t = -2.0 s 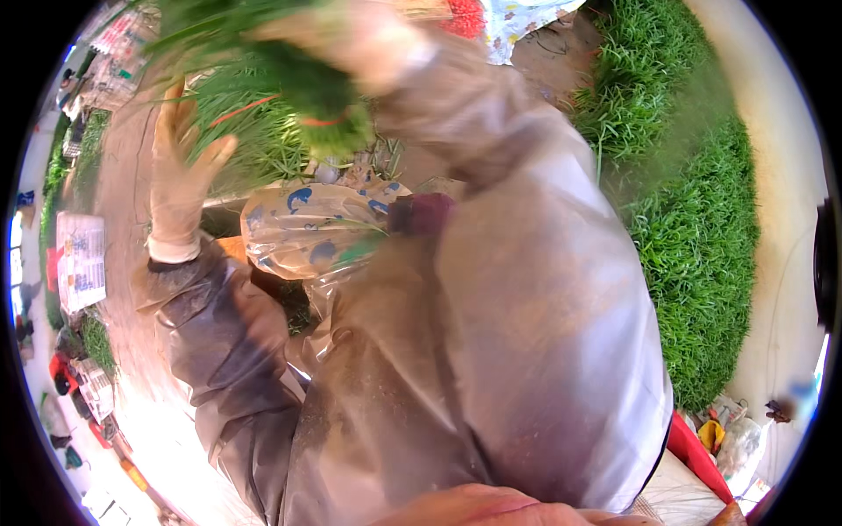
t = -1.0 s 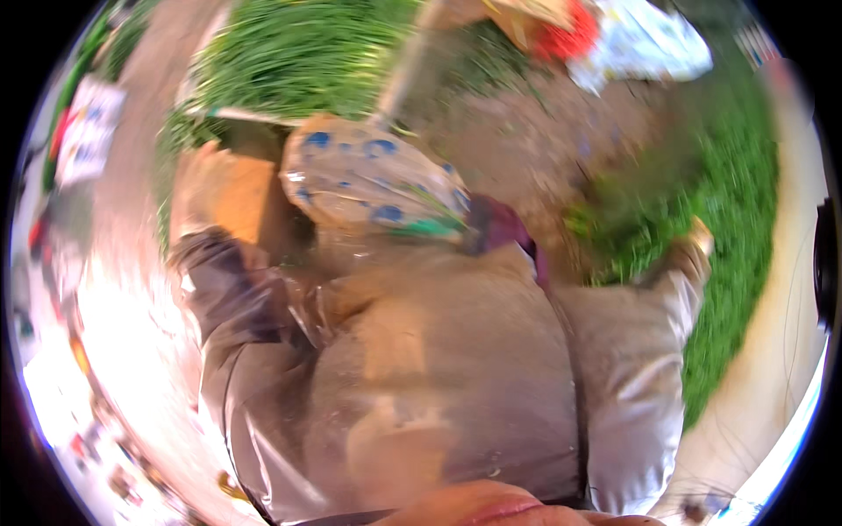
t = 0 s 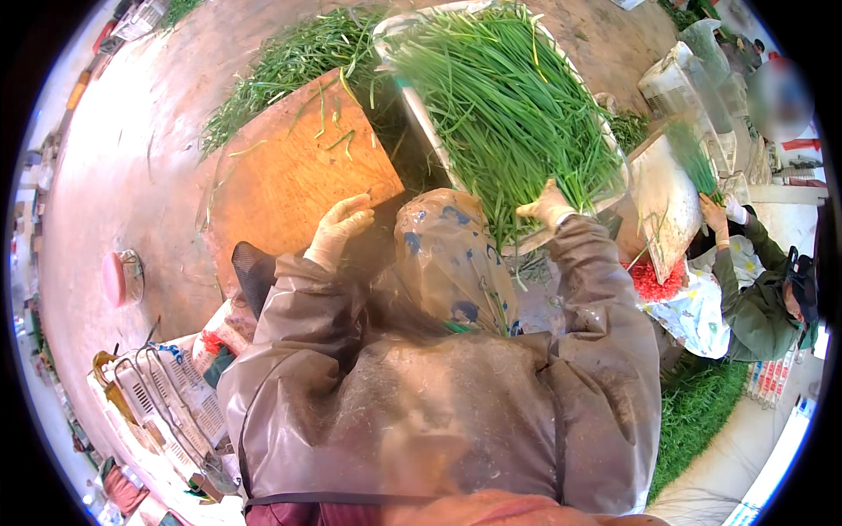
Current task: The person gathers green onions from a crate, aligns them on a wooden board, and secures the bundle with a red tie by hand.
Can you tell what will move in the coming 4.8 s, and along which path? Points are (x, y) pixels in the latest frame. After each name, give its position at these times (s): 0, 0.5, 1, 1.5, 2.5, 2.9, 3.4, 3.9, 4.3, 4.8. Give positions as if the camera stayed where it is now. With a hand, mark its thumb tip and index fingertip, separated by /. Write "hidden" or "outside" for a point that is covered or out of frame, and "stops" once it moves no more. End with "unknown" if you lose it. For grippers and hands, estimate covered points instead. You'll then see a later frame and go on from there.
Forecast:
bunch of green onions: hidden (537, 133) (516, 140) (556, 172) (319, 262) (351, 232) (347, 228) (295, 279) (294, 280) (305, 262)
left hand: (363, 212)/(364, 198) (364, 210)/(365, 192) (565, 218)/(568, 219) (539, 268)/(565, 231) (295, 235)/(301, 203) (304, 197)/(322, 178) (313, 205)/(340, 183) (307, 324)/(332, 271) (305, 325)/(330, 270) (325, 287)/(326, 262)
right hand: (516, 212)/(551, 178) (566, 183)/(579, 163) (522, 188)/(532, 187) (640, 225)/(645, 201) (227, 215)/(211, 104) (334, 254)/(328, 203) (364, 240)/(362, 204) (277, 167)/(276, 176) (266, 143)/(282, 147) (247, 163)/(236, 149)

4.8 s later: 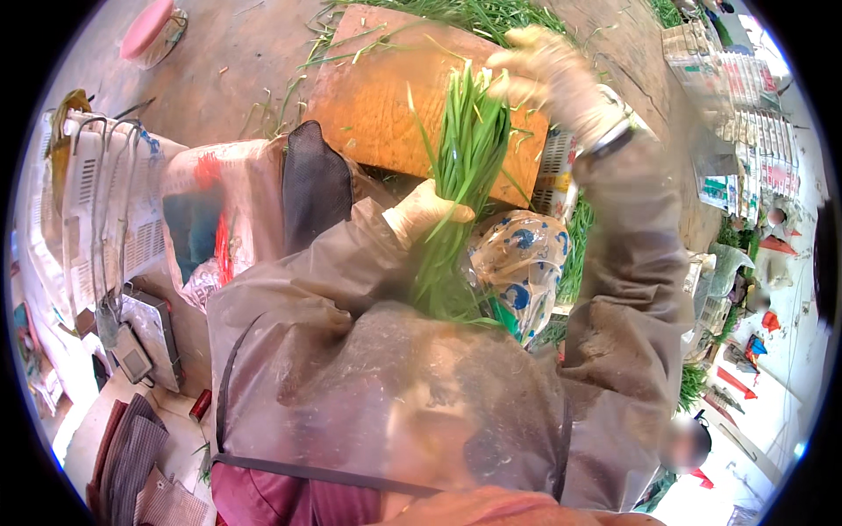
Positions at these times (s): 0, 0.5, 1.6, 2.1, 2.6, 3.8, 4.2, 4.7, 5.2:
bunch of green onions: (463, 178) (475, 185) (470, 175) (464, 171) (466, 169) (548, 222) (513, 251) (494, 274) (495, 291)
left hand: (472, 216)/(476, 194) (479, 225)/(487, 200) (465, 226)/(479, 215) (449, 224)/(477, 204) (452, 236)/(490, 202) (432, 186)/(447, 153) (500, 219)/(502, 143) (495, 196)/(541, 191) (512, 213)/(528, 189)
right hand: (518, 69)/(517, 47) (582, 38)/(587, 29) (529, 88)/(523, 85) (539, 97)/(537, 108) (578, 52)/(564, 55) (560, 203)/(530, 173) (490, 255)/(514, 203) (492, 157)/(477, 110) (591, 114)/(564, 95)

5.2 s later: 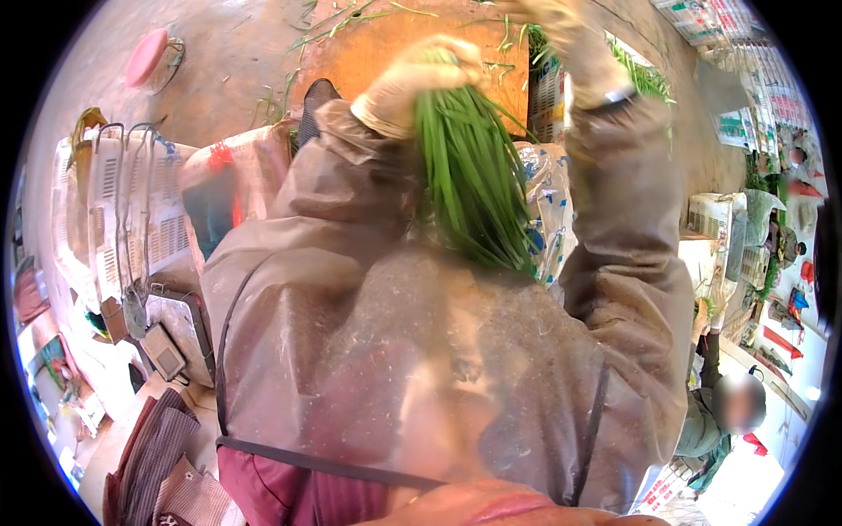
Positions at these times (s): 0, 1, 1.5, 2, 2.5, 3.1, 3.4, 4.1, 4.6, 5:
bunch of green onions: (471, 164) (419, 120) (430, 54) (417, 124) (419, 123) (499, 107) (529, 121) (478, 115) (448, 105) (454, 103)
red tie: hidden hidden hidden hidden hidden (230, 124) (392, 69) (451, 71) (398, 72) (398, 72)
left hand: (460, 75)/(475, 58) (476, 220)/(474, 218) (524, 144)/(527, 131) (398, 65)/(385, 49) (235, 142)/(228, 140) (219, 110)/(223, 108) (437, 45)/(433, 41) (420, 65)/(418, 60) (438, 93)/(413, 69) (454, 91)/(452, 60)
right hand: outside (467, 82)/(462, 83) (601, 35)/(589, 32) (392, 158)/(404, 110) (399, 100)/(407, 75) (493, 62)/(497, 62) (542, 79)/(532, 81) (471, 67)/(478, 62) (468, 80)/(496, 65) (475, 50)/(494, 36)

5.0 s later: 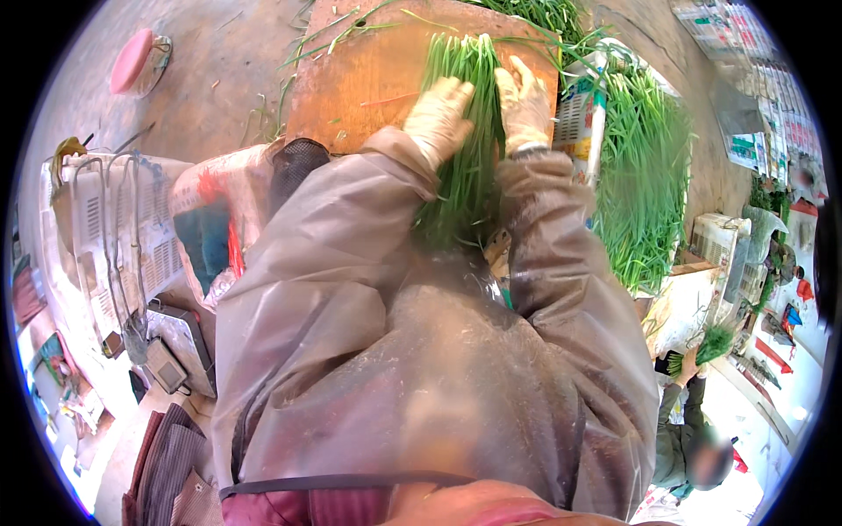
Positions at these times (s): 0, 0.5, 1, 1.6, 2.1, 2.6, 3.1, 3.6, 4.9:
bunch of green onions: (466, 138) (462, 127) (464, 120) (442, 111) stops
bunch of green onions: hidden hidden hidden hidden hidden (626, 125) (632, 149) (632, 166) (523, 103)
left hand: (467, 126)/(467, 90) (499, 172)/(508, 135) (498, 174)/(508, 133) (459, 114)/(477, 88) (447, 126)/(474, 105) (520, 122)/(548, 88) (653, 123)/(647, 107) (656, 151)/(651, 120) (493, 64)/(536, 68)
right hand: (494, 78)/(516, 62) (493, 55)/(491, 40) (510, 10)/(507, 7) (468, 97)/(467, 87) (612, 136)/(646, 129) (621, 142)/(645, 139) (611, 165)/(643, 154) (652, 122)/(663, 92) (555, 170)/(574, 105)

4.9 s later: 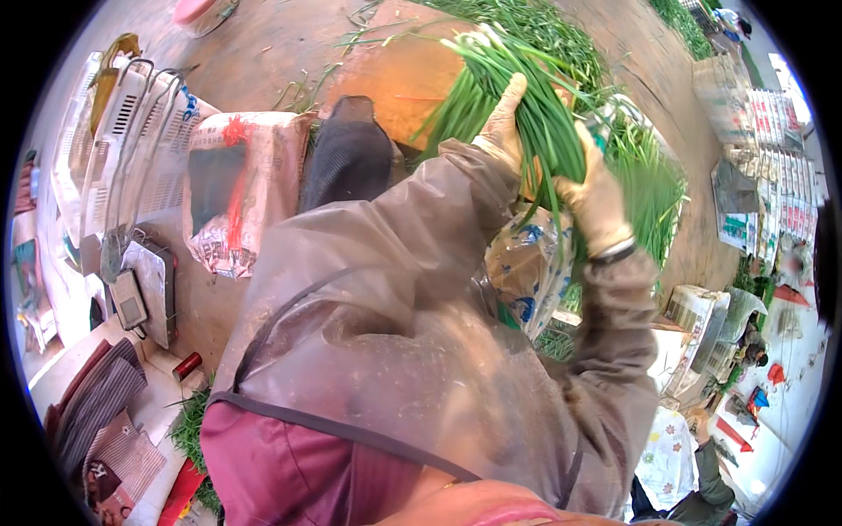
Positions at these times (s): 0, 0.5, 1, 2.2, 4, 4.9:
bunch of green onions: (537, 112) (477, 28) (488, 109) (453, 154) (468, 157) (473, 159)
left hand: (519, 74)/(552, 86) (412, 41)/(458, 22) (504, 131)/(516, 121) (458, 197)/(467, 184) (469, 200)/(479, 171) (472, 210)/(483, 175)
right hand: (555, 176)/(579, 122) (495, 27)/(491, 17) (531, 103)/(541, 70) (519, 88)/(521, 72) (604, 40)/(605, 34) (506, 65)/(507, 56)

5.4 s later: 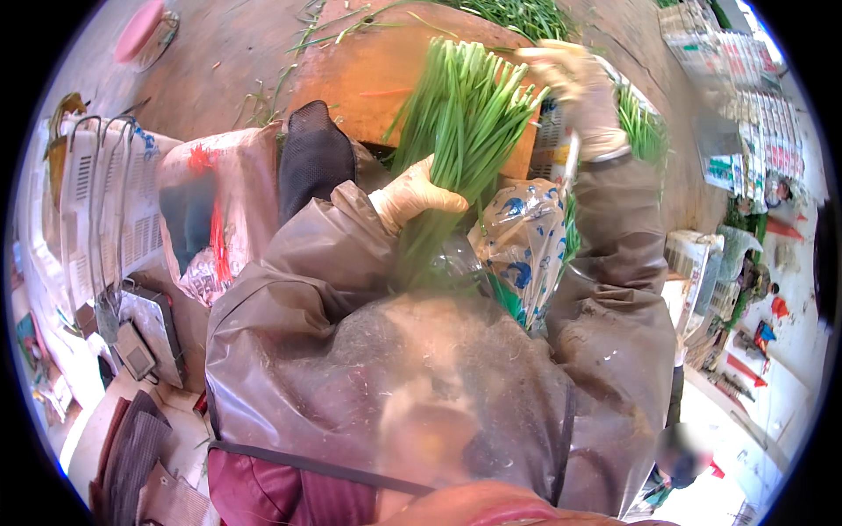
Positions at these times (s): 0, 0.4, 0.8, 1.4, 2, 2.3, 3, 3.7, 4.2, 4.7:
bunch of green onions: (460, 158) (461, 168) (453, 155) (460, 163) (564, 206) (533, 244) (476, 265) (472, 234) (473, 230) (476, 241)
left hand: (470, 208)/(480, 174) (464, 218)/(477, 194) (465, 202)/(477, 172) (462, 215)/(475, 183) (450, 224)/(474, 178) (467, 188)/(498, 131) (440, 153)/(507, 141) (437, 144)/(503, 139) (446, 148)/(517, 149) (440, 150)/(513, 149)
right hand: (541, 67)/(539, 52) (578, 10)/outside (523, 96)/(531, 89) (573, 69)/(578, 73) (569, 170)/(556, 159) (545, 249)/(518, 221) (470, 203)/(475, 170) (527, 109)/(517, 77) (559, 33)/(559, 23) (483, 186)/(487, 170)

